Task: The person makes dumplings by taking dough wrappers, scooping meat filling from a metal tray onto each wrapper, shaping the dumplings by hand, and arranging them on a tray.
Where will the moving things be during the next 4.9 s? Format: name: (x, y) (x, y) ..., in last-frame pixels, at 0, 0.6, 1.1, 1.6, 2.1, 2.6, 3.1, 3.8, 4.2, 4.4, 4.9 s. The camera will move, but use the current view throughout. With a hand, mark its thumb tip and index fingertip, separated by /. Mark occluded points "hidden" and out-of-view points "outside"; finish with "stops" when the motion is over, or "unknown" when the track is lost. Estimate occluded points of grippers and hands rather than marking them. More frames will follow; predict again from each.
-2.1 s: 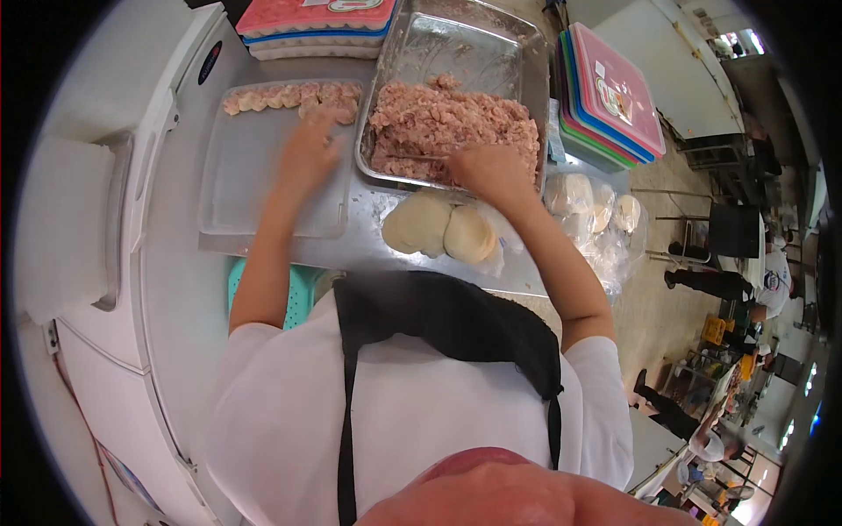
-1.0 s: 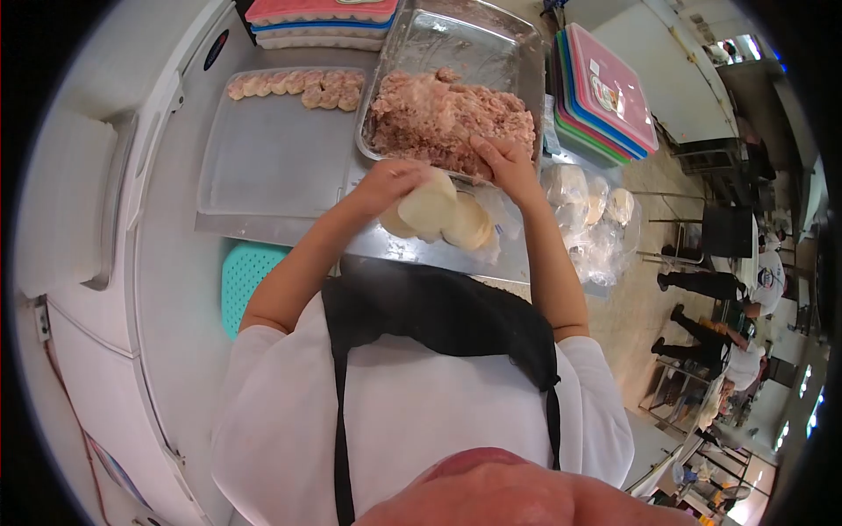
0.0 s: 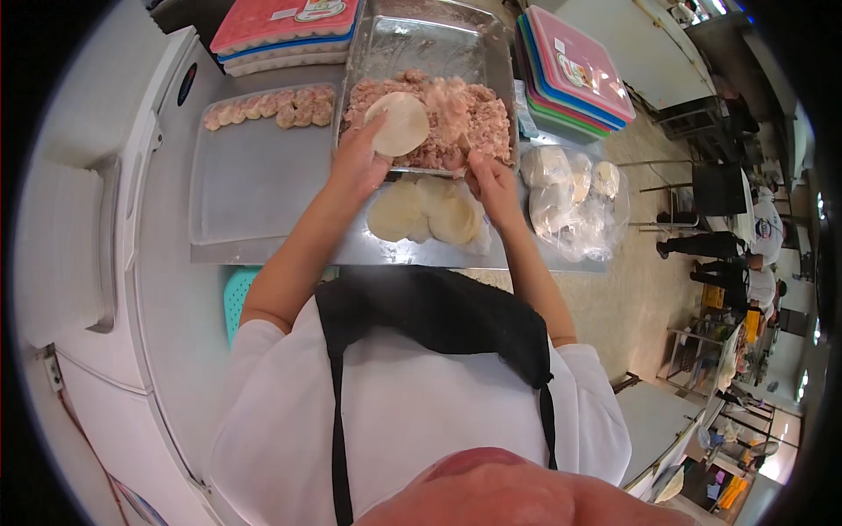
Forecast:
metal filling spatula: (462, 139) (433, 129) (455, 129) (427, 122) (437, 145) (452, 122) (474, 129) (447, 144) (413, 156) (418, 162) (412, 137)
round wrapper / meat dumpling: (397, 124) (385, 108) (400, 99) (390, 109) (412, 122) (395, 112) (255, 124) (264, 119) stops
round wrapper / meat dumpling: hidden hidden hidden hidden hidden hidden hidden hidden (408, 204) (403, 207) (377, 187)
left hand: (375, 110)/(392, 101) (332, 78)/(388, 79) (417, 112)/(412, 63) (412, 120)/(401, 102) (421, 152)/(433, 119) (421, 136)/(421, 100) (262, 135)/(247, 111) (278, 132)/(272, 102) (413, 216)/(413, 201) (401, 215)/(400, 205) (361, 154)/(376, 158)
right hand: (461, 163)/(455, 169) (476, 154)/(473, 137) (491, 147)/(485, 144) (477, 148)/(475, 130) (482, 170)/(474, 155) (501, 147)/(497, 131) (482, 146)/(472, 145) (470, 152)/(470, 145) (435, 171)/(443, 171) (439, 162)/(445, 163) (432, 144)/(434, 159)

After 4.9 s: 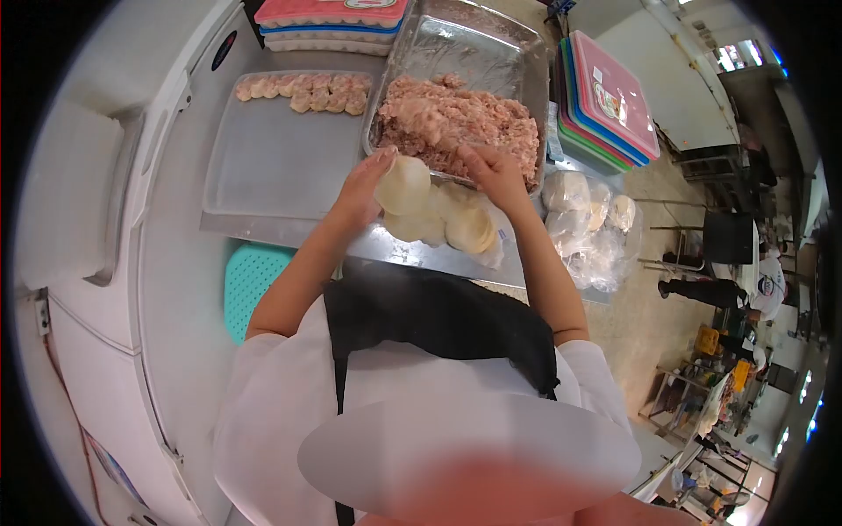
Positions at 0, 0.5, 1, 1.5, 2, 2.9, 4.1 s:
metal filling spatula: (445, 142) (465, 148) (465, 138) (457, 123) (478, 137) (463, 157) (495, 152)
round wrapper / meat dumpling: (403, 185) (444, 168) (439, 112) (420, 109) (444, 113) (447, 130) (273, 101)
left hand: (393, 150)/(407, 156) (429, 137)/(439, 142) (403, 80)/(438, 79) (383, 62)/(430, 75) (457, 139)/(476, 103) (453, 160)/(466, 133) (280, 111)/(268, 91)
right hand: (464, 152)/(463, 167) (453, 179)/(453, 185) (481, 164)/(473, 161) (497, 167)/(498, 152) (515, 171)/(506, 167) (496, 186)/(491, 174) (508, 175)/(510, 168)

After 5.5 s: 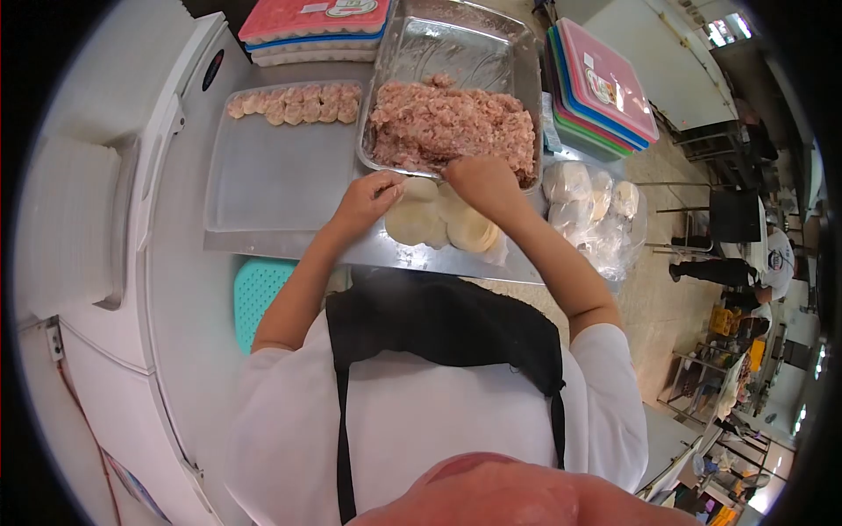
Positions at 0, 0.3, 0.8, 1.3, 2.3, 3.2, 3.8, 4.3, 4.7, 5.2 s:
metal filling spatula: (434, 167) (438, 145) (441, 121) (438, 116) (483, 146) (496, 156) (461, 137) (468, 146) (485, 143) (474, 151)
round wrapper / meat dumpling: (417, 192) (390, 182) (401, 99) (399, 97) (420, 115) (436, 114) (433, 123) (447, 125) (425, 116) (372, 104)
left hand: (399, 190)/(404, 187) (383, 172)/(388, 163) (342, 79)/(397, 74) (345, 62)/(395, 66) (433, 132)/(431, 90) (445, 147)/(446, 105) (442, 150)/(440, 124) (461, 153)/(464, 115) (441, 137)/(439, 106) (385, 126)/(383, 93)
right hand: (453, 176)/(465, 178) (454, 153)/(461, 158) (465, 146)/(462, 126) (476, 153)/(476, 132) (512, 169)/(510, 150) (526, 180)/(525, 169) (493, 167)/(493, 153) (504, 181)/(498, 169) (516, 164)/(517, 154) (505, 162)/(505, 146)

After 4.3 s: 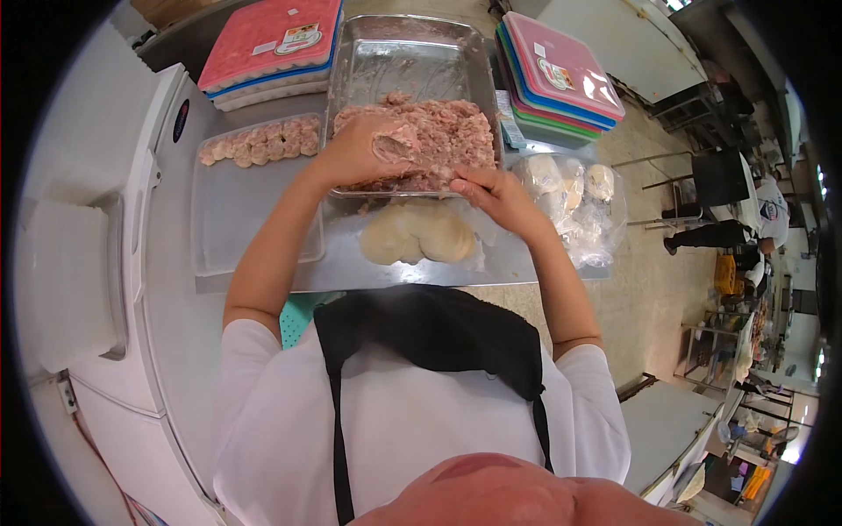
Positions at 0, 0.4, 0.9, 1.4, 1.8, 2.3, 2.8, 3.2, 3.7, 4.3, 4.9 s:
metal filling spatula: (418, 160) (440, 153) (427, 165) (462, 167) (449, 166) (449, 170) (442, 175) (420, 162) (402, 187) (406, 164) (383, 182)
round wrapper / meat dumpling: (392, 145) (377, 139) (322, 137) (222, 163) (225, 159) stops
left hand: (411, 170)/(409, 131) (394, 156)/(390, 125) (337, 156)/(332, 123) (230, 165)/(210, 152) (234, 164)/(220, 140) (218, 178)/(215, 161) (236, 177)/(234, 168) (364, 220)/(370, 211) (349, 182)/(352, 172) (361, 210)/(358, 212) (395, 251)/(397, 234)
right hand: (458, 189)/(452, 178) (474, 169)/(474, 159) (458, 170)/(457, 153) (475, 182)/(475, 178) (465, 184)/(464, 178) (463, 192)/(462, 185) (461, 192)/(462, 185) (437, 167)/(445, 166) (429, 191)/(434, 190) (422, 168)/(428, 169) (405, 185)/(410, 185)

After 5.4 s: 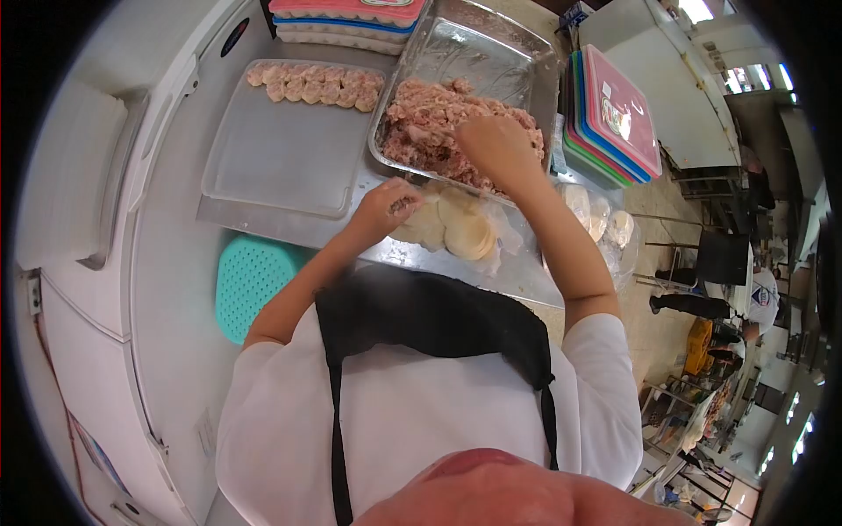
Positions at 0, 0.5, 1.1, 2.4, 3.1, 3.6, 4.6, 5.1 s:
metal filling spatula: (450, 133) (427, 163) (444, 152) (430, 163) (480, 149) (497, 139) (468, 167) (491, 171)
round wrapper / meat dumpling: (418, 210) (415, 191) (423, 188) (356, 111) (431, 96) (445, 101) (443, 132) (432, 118)
left hand: (415, 206)/(415, 201) (412, 187)/(409, 182) (426, 181)/(414, 177) (351, 99)/(364, 85) (401, 60)/(442, 73) (417, 57)/(456, 81) (440, 158)/(458, 140) (441, 143)/(458, 112)
right hand: (470, 153)/(472, 152) (441, 180)/(443, 178) (462, 166)/(462, 172) (445, 174)/(453, 177) (490, 169)/(495, 166) (509, 187)/(513, 176) (483, 205)/(482, 187) (504, 205)/(509, 195)

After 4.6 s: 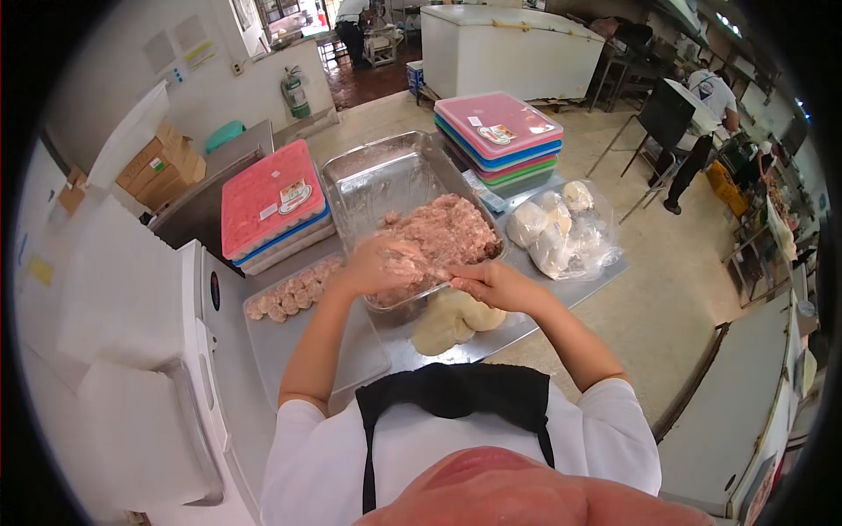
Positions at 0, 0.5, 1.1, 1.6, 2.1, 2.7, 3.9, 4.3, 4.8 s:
metal filling spatula: (429, 272) (453, 258) (435, 252) (456, 262) (461, 262) (453, 252) (473, 256) (475, 260) (473, 252)
round wrapper / meat dumpling: (399, 264) (390, 258) (397, 251) (406, 257) (402, 261) (409, 248) (279, 324) (263, 320) (269, 311)
left hand: (410, 281)/(412, 261) (408, 270)/(400, 240) (419, 261)/(413, 250) (416, 269)/(414, 247) (419, 268)/(411, 252) (424, 261)/(412, 241) (292, 330)/(273, 317) (274, 321)/(244, 303) (285, 315)/(273, 296)
right hand: (457, 286)/(449, 275) (481, 270)/(478, 261) (472, 273)/(466, 259) (482, 276)/(475, 262) (482, 271)/(480, 264) (483, 266)/(480, 254) (492, 269)/(488, 262) (492, 273)/(486, 267) (488, 246)/(497, 243)

